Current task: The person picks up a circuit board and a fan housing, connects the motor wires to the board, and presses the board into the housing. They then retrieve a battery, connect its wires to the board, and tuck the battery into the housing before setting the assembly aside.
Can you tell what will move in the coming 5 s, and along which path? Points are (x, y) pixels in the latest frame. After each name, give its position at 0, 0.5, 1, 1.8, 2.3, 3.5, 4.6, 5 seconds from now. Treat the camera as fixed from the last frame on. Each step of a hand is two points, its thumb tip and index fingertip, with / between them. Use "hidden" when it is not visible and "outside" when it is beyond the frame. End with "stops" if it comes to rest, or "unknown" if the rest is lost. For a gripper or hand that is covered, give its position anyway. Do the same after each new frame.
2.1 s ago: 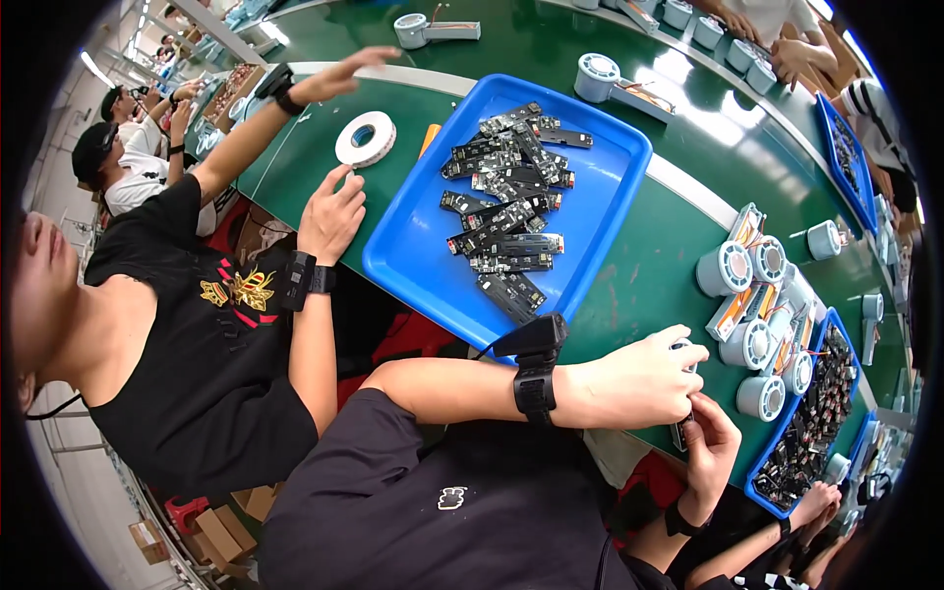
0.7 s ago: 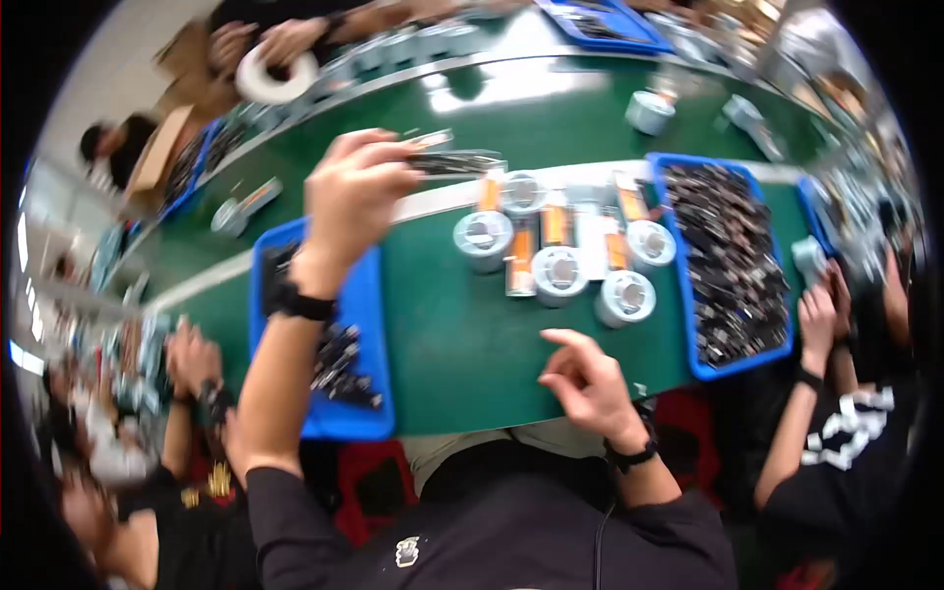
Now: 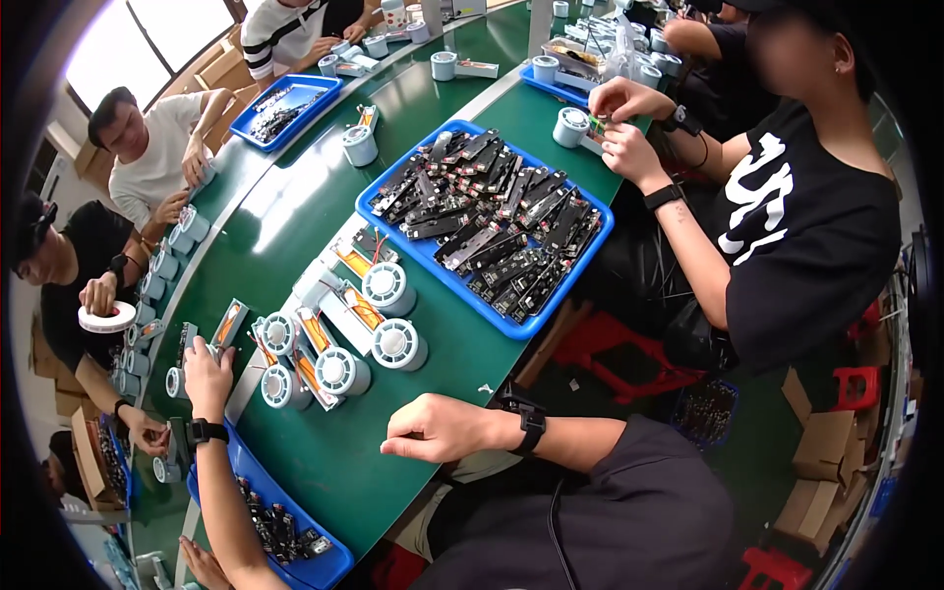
light-blue fan housing with battery: (221, 339) (260, 442) (345, 468) (355, 477) stops
narrow black circuit board: hidden hidden hidden hidden hidden (309, 525) (318, 535) (326, 537)
left hand: (205, 342)/(194, 343) (248, 455)/(237, 424) (311, 478)/(310, 454) (238, 520)/(229, 511) (265, 527)/(252, 519) (315, 524)/(297, 505) (329, 537)/(316, 522) (335, 538)/(328, 530)
right hand: (385, 455)/(404, 451) (398, 460)/(418, 455) (371, 467)/(378, 467) (363, 497)/(373, 498) (328, 513)/(308, 502) (324, 513)/(313, 510) (329, 519)/(321, 518) (335, 517)/(330, 507)

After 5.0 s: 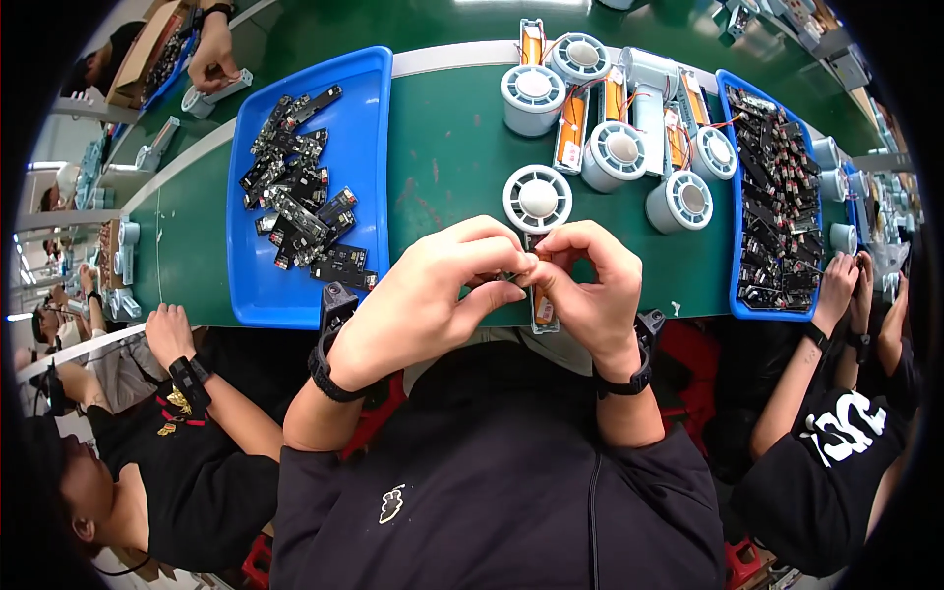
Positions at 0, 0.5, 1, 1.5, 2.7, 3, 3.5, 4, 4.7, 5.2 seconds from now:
narrow black circuit board: (499, 276) (493, 266) (489, 249) (488, 239) hidden hidden hidden hidden (528, 248) (560, 244)
left hand: (508, 289)/(519, 271) (492, 275)/(505, 257) (486, 260)/(503, 230) (488, 248)/(509, 216) (442, 390)/(449, 369) (405, 297)/(400, 262) (425, 257)/(429, 233) (426, 249)/(429, 231) (521, 275)/(548, 226) (548, 260)/(589, 220)
right hand: (526, 260)/(543, 245) (524, 259)/(541, 245) (548, 248)/(549, 230) (535, 250)/(545, 235) (510, 324)/(517, 315) (467, 297)/(472, 278) (458, 292)/(446, 268) (482, 304)/(478, 287) (555, 244)/(579, 203) (598, 235)/(604, 216)

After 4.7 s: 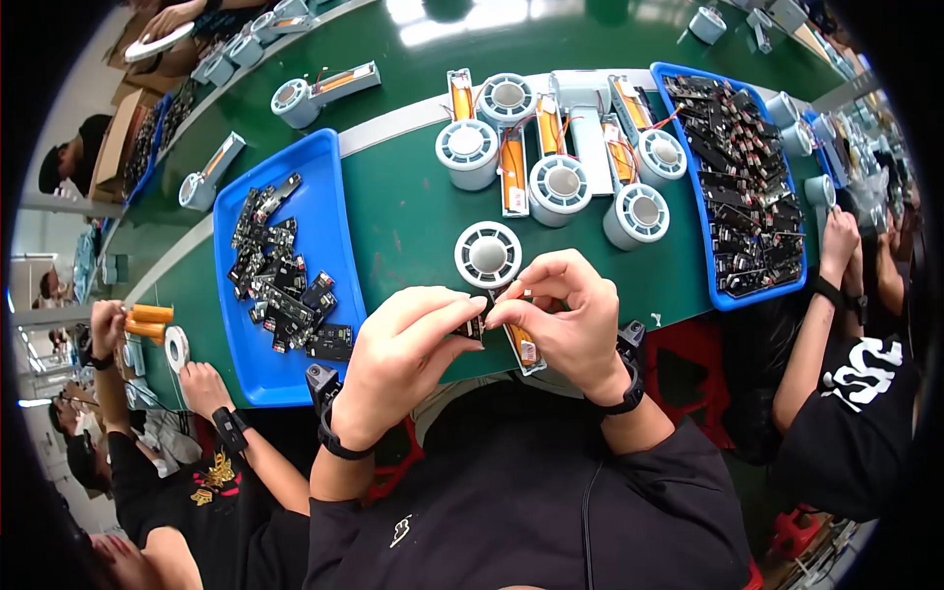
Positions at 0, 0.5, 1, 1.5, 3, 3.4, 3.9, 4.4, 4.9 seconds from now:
narrow black circuit board: (469, 326) (497, 317) (479, 325) (474, 323) (425, 303) (423, 291) (421, 282) (424, 281) (494, 355)
left hand: (471, 348)/(480, 305) (493, 330)/(517, 291) (480, 333)/(493, 297) (477, 332)/(479, 302) (457, 360)/(463, 332) (458, 354)/(466, 330) (459, 342)/(468, 322) (460, 340)/(470, 320) (485, 367)/(479, 332)
right hand: (498, 313)/(512, 269) (536, 297)/(535, 279) (502, 311)/(495, 301) (490, 328)/(480, 314) (481, 338)/(470, 333) (481, 338)/(482, 330) (485, 332)/(468, 310) (495, 344)/(478, 294) (478, 379)/(484, 363)

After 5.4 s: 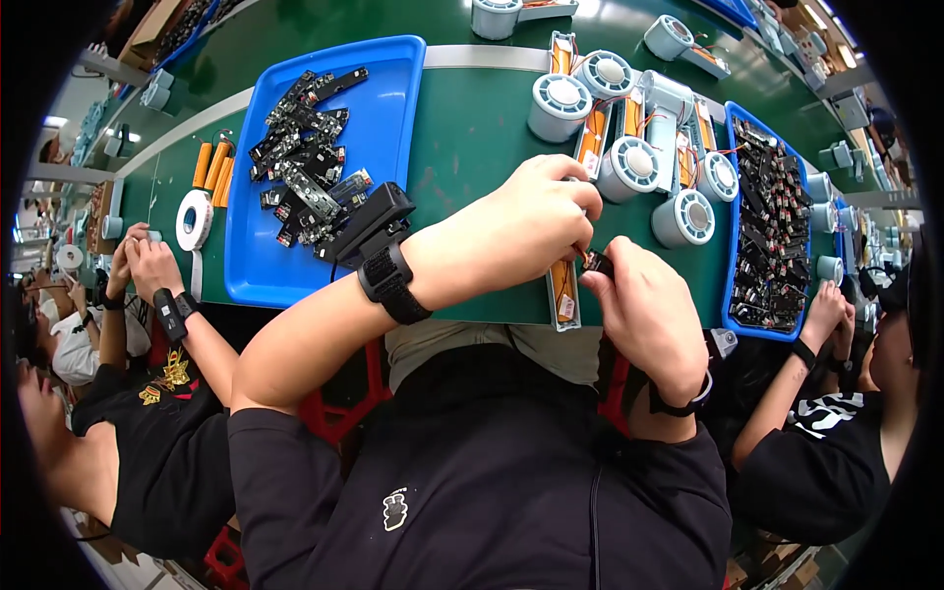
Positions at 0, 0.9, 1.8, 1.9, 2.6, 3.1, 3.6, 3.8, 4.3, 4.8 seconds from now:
light-blue fan housing with battery: (561, 243) (568, 224) (558, 227) (559, 224) (577, 244) outside outside stops
light-blue fan housing with battery: (515, 13) (515, 13) (515, 13) (515, 13) (515, 13) (515, 13) (754, 53) (772, 4) (517, 259) (520, 233)
narrow black circuit board: (600, 267) hidden (583, 261) (583, 259) (601, 276) outside outside stops
left hand: (561, 257)/(572, 248) (573, 252)/(575, 239) (539, 244)/(542, 237) (538, 242)/(540, 235) (551, 263)/(553, 255) outside (732, 76)/(733, 49) (736, 20)/outside (501, 293)/(541, 276) (420, 235)/(445, 195)
right hand: (600, 272)/(605, 260) (593, 273)/(585, 250) (568, 264)/(581, 237) (567, 261)/(581, 233) (616, 275)/(601, 248) (753, 274)/(674, 258) (744, 278)/(683, 279) (731, 288)/(678, 289) (752, 460)/(738, 429) (698, 508)/(684, 477)

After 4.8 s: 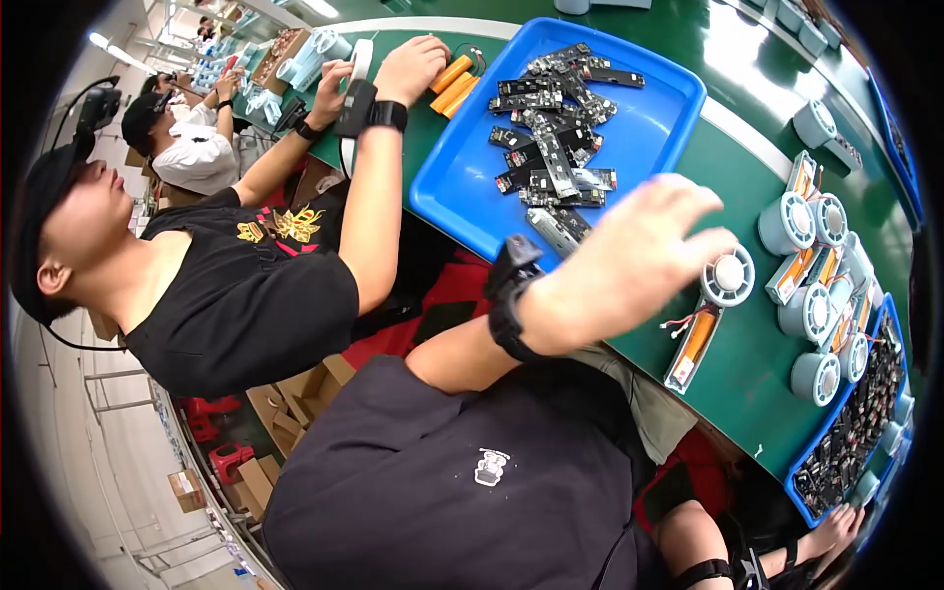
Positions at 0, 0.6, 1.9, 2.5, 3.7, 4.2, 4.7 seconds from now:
narrow black circuit board: hidden (597, 159) (681, 249) (694, 260) (688, 303) (709, 288) (699, 296)
left hand: (684, 262)/(724, 248) (603, 174)/(603, 166) (682, 258)/(701, 238) (695, 269)/(708, 253) (687, 317)/(709, 277) (707, 302)/(730, 275) (706, 311)/(729, 281)
right hand: (745, 574)/(755, 543) (774, 561)/(785, 530) (734, 298)/(733, 275) (704, 308)/(711, 287) (740, 307)/(744, 291) (717, 300)/(728, 286) (727, 300)/(734, 291)

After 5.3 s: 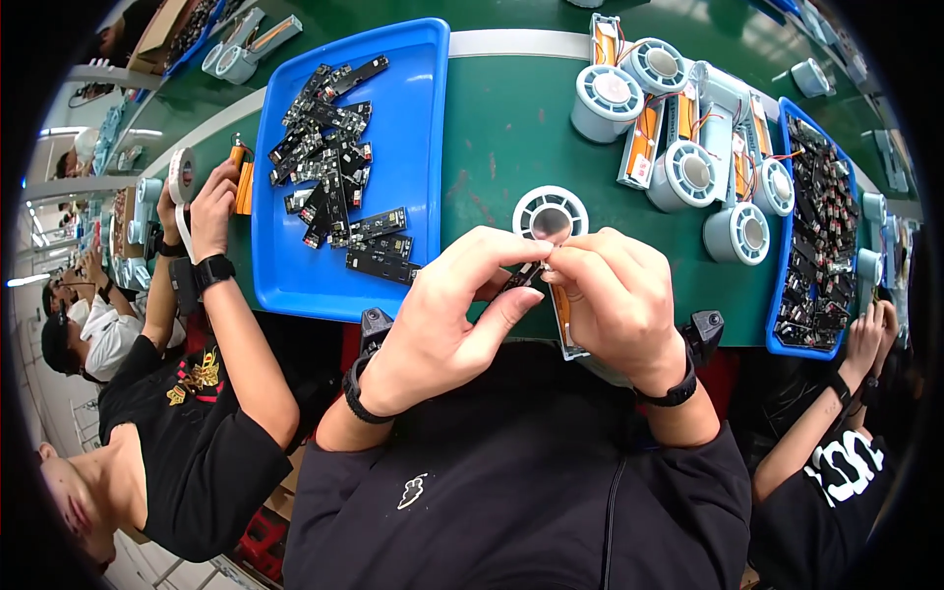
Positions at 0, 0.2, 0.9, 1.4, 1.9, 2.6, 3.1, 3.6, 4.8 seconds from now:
narrow black circuit board: (515, 283) (520, 285) (506, 275) (515, 267) (517, 277) hidden hidden hidden (505, 239)
left hand: (529, 298)/(541, 252) (536, 288)/(556, 247) (523, 289)/(538, 247) (511, 286)/(542, 236) (520, 295)/(542, 247) (500, 396)/(495, 386) (470, 391)/(461, 377) (447, 349)/(430, 314) (526, 323)/(547, 291)
right hand: (558, 268)/(558, 262) (562, 262)/(566, 255) (557, 275)/(578, 263) (573, 270)/(573, 249) (559, 271)/(542, 251) (543, 390)/(523, 360) (533, 355)/(535, 321) (502, 363)/(488, 348) (554, 297)/(552, 287)

